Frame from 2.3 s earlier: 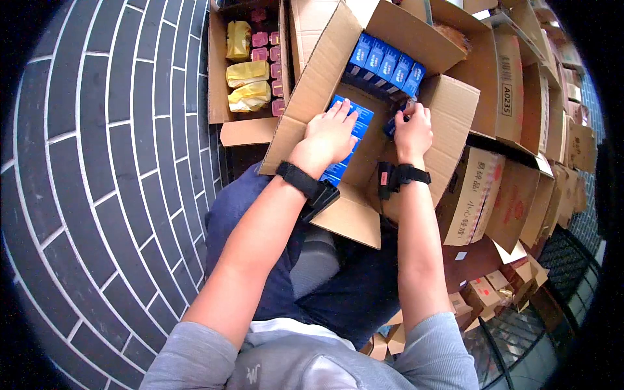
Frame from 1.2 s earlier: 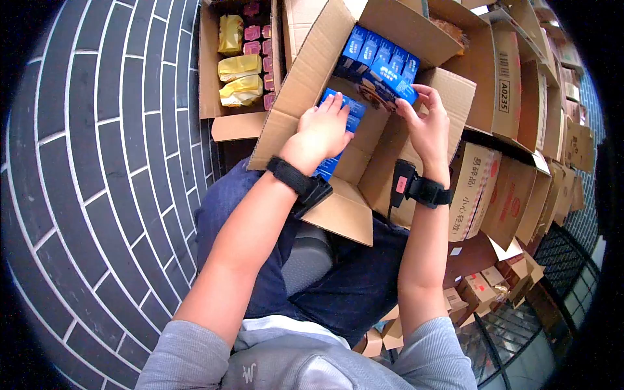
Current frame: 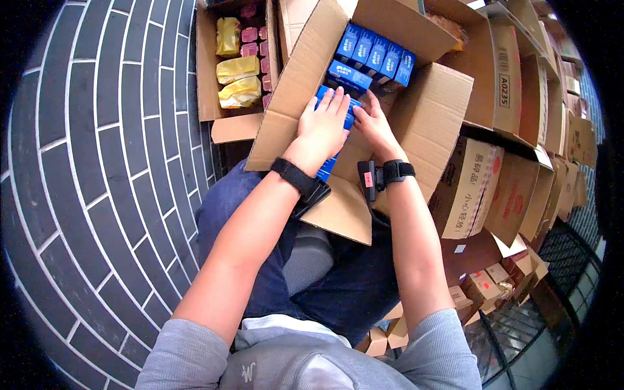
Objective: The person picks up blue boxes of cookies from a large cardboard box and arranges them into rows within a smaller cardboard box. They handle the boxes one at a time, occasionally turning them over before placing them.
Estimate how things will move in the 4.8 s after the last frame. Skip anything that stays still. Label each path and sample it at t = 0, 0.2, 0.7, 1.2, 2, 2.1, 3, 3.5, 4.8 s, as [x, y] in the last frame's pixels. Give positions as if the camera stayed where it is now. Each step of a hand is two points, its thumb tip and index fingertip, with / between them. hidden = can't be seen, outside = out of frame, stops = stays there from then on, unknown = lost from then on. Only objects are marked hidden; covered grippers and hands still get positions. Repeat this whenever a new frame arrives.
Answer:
blue cookie box: [405, 68] [405, 68] [405, 68] [405, 68] [398, 88] [398, 89] [363, 66] [347, 74] [353, 74]
right hand: [353, 104]/[363, 87] [355, 100]/[374, 82] [361, 98]/[366, 77] [364, 98]/[359, 92] [387, 98]/[406, 87] [388, 99]/[407, 87] [396, 81]/[403, 58] [366, 89]/[367, 66] [375, 99]/[388, 69]

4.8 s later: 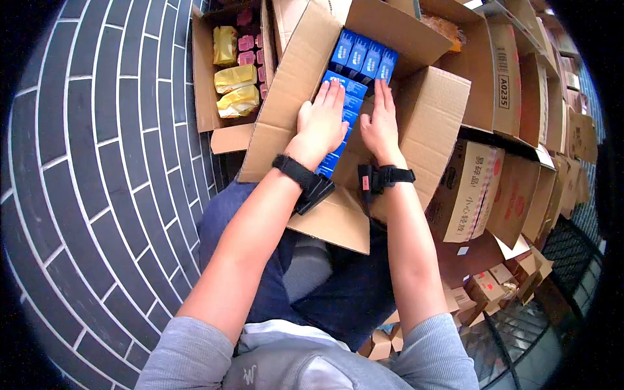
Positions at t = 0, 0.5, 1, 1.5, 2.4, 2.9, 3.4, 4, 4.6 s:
blue cookie box: [386, 66] [389, 89] [389, 97] [383, 95] [368, 94] [359, 141] [347, 163] [346, 196] [349, 197]
right hand: [371, 108]/[383, 76] [388, 107]/[397, 82] [390, 114]/[386, 93] [396, 97]/[405, 82] [400, 79]/[417, 61] [363, 145]/[370, 127] [350, 169]/[348, 142] [346, 164]/[351, 152] [382, 108]/[395, 89]

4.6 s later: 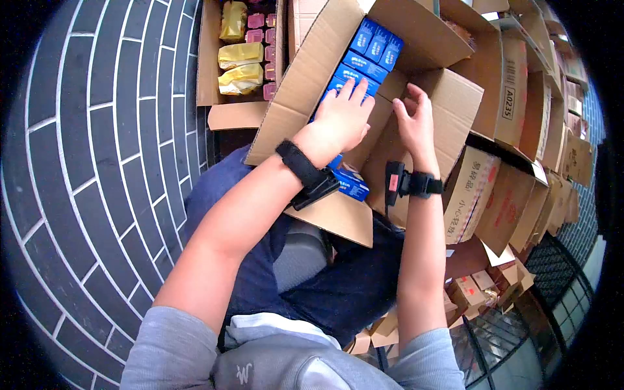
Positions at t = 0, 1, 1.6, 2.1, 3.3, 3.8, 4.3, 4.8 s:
blue cookie box: [391, 54] [408, 84] [398, 128] [391, 135] [360, 174] stops
left hand: [364, 123]/[368, 95] [364, 120]/[367, 92] [376, 120]/[389, 106] [374, 129]/[380, 114] [373, 126]/[373, 109] [356, 103]/[355, 73] [382, 106]/[374, 82] [373, 83]/[361, 60]
right hand: [395, 99]/[410, 84] [409, 94]/[412, 78] [388, 129]/[402, 112] [390, 145]/[395, 122] [377, 126]/[381, 118] [385, 75]/[381, 56] [461, 117]/[460, 108] [525, 161]/[528, 149]

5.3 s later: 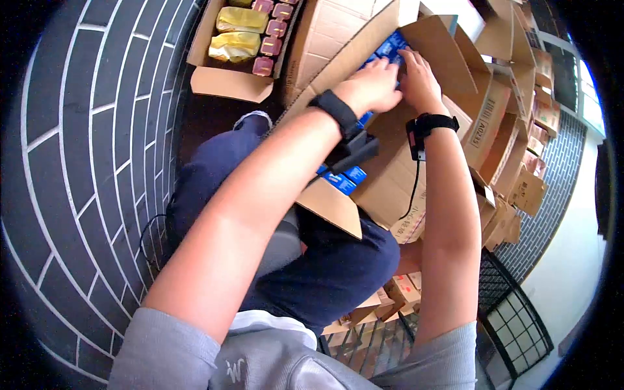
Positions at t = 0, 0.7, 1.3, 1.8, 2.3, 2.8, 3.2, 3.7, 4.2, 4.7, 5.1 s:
blue cookie box: [398, 47] [405, 73] [426, 87] [434, 86] [410, 75] [418, 81] stops
blue cookie box: [387, 46] [387, 46] [387, 46] [387, 46] [387, 46] [388, 47] [388, 56] [414, 59] [401, 67] [402, 57] [401, 49]
left hand: [398, 92]/[391, 63] [396, 86]/[397, 54] [405, 73]/[420, 64] [412, 79]/[427, 57] [378, 96]/[389, 71] [377, 93]/[389, 70] [377, 94]/[390, 71] [396, 77]/[391, 43] [392, 84]/[394, 55] [382, 97]/[389, 63] [379, 96]/[387, 64]
right hand: [404, 68]/[401, 48] [408, 79]/[411, 61] [425, 100]/[431, 79] [422, 94]/[431, 79] [404, 83]/[405, 65] [401, 54]/[391, 35] [401, 52]/[397, 38] [420, 67]/[430, 56] [394, 82]/[407, 64] [396, 79]/[408, 53] [401, 74]/[419, 60]

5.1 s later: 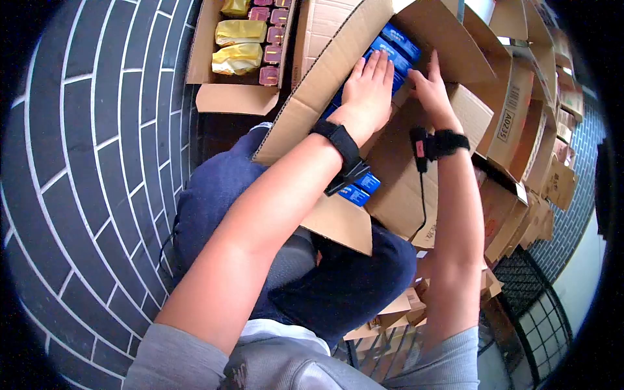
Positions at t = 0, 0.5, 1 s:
left hand: [385, 95]/[387, 58] [371, 131]/[376, 107] [332, 159]/[346, 142]
right hand: [407, 68]/[427, 49] [377, 168]/[384, 138] [365, 188]/[370, 169]

